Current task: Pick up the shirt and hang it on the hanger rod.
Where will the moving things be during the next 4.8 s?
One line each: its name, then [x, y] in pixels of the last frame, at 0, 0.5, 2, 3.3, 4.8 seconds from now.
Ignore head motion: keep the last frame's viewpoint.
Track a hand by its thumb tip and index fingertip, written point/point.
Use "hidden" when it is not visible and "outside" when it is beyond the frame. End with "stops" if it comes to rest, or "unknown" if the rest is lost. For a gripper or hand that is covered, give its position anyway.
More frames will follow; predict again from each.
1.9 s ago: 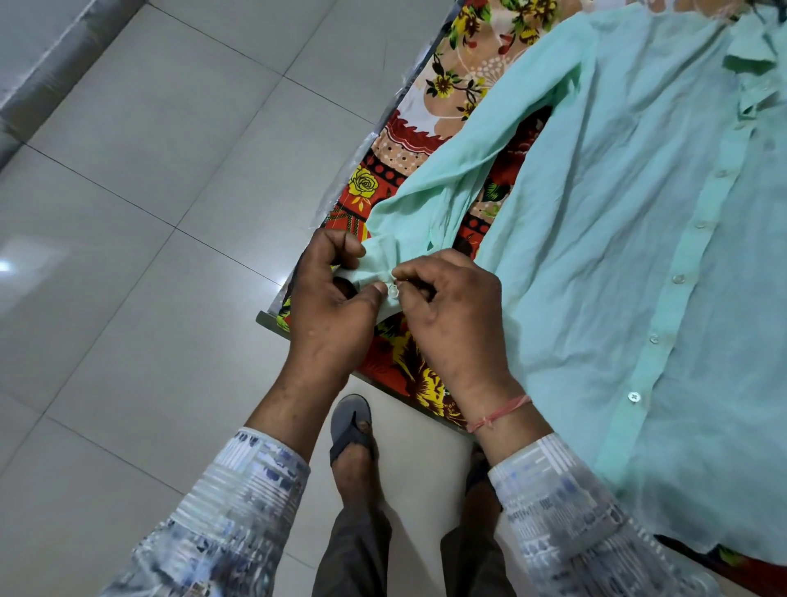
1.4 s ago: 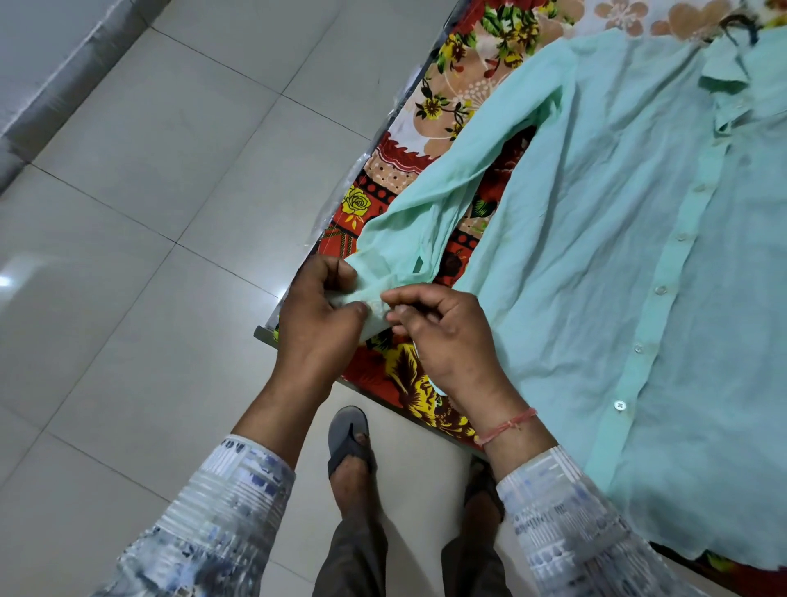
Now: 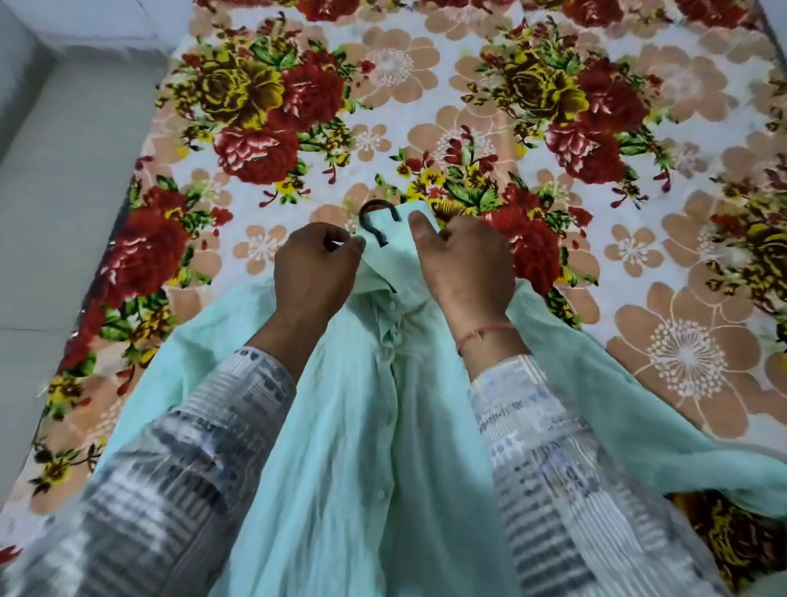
mint green button-up shirt: [393, 431] [384, 384] [397, 408] [405, 372] hidden
black plastic hanger: [378, 225] [397, 246] [404, 285] [411, 217] hidden
left hand: [358, 232]/[351, 251] [388, 215]/[374, 221] [365, 240]/[377, 252] [416, 143]/[395, 155] unknown
right hand: [415, 207]/[441, 241] [449, 222]/[434, 221] [458, 259]/[452, 259] [466, 213]/[477, 208] unknown

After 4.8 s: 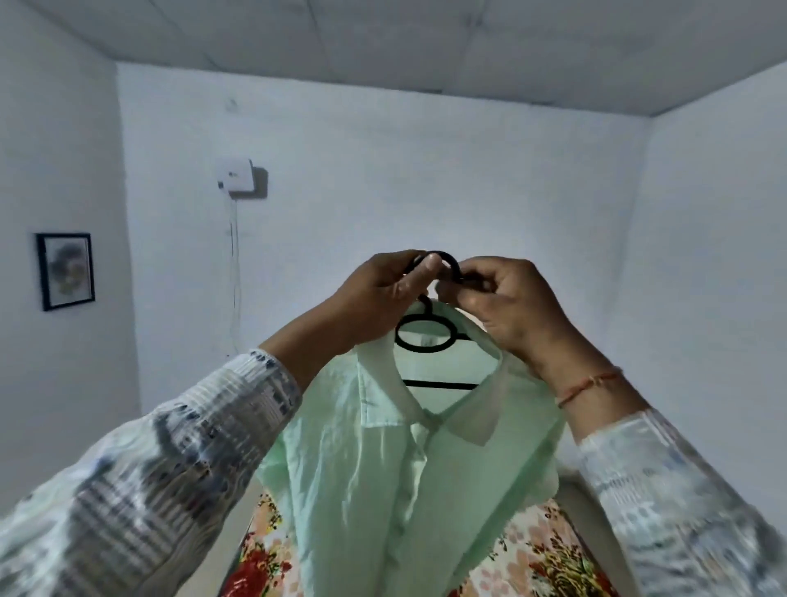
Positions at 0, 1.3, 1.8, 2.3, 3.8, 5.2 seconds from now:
mint green button-up shirt: [406, 474] [496, 489] [436, 468] [448, 471] [569, 548] hidden
black plastic hanger: [427, 320] [489, 220] [453, 216] [456, 219] [589, 203] hidden
left hand: [434, 251]/[446, 274] [498, 136]/[495, 157] [469, 132]/[467, 156] [461, 136]/[458, 153] [505, 99]/[501, 140] unknown
right hand: [438, 278]/[441, 276] [589, 299]/[579, 258] [559, 264]/[546, 250] [609, 248]/[597, 252] [616, 37]/[592, 69] unknown

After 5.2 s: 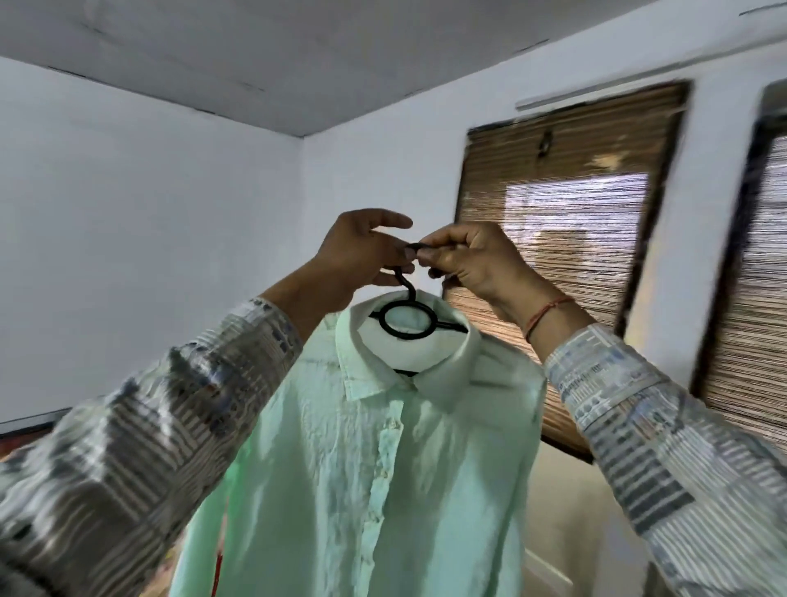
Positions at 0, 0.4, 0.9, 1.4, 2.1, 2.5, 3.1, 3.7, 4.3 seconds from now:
mint green button-up shirt: [381, 468] [637, 477] outside hidden hidden hidden hidden hidden hidden
black plastic hanger: [408, 308] [660, 335] outside hidden hidden hidden hidden hidden hidden
left hand: [416, 263]/[418, 235] [675, 287]/[665, 287] outside unknown
right hand: [433, 259]/[433, 254] [690, 283]/[688, 275] outside unknown

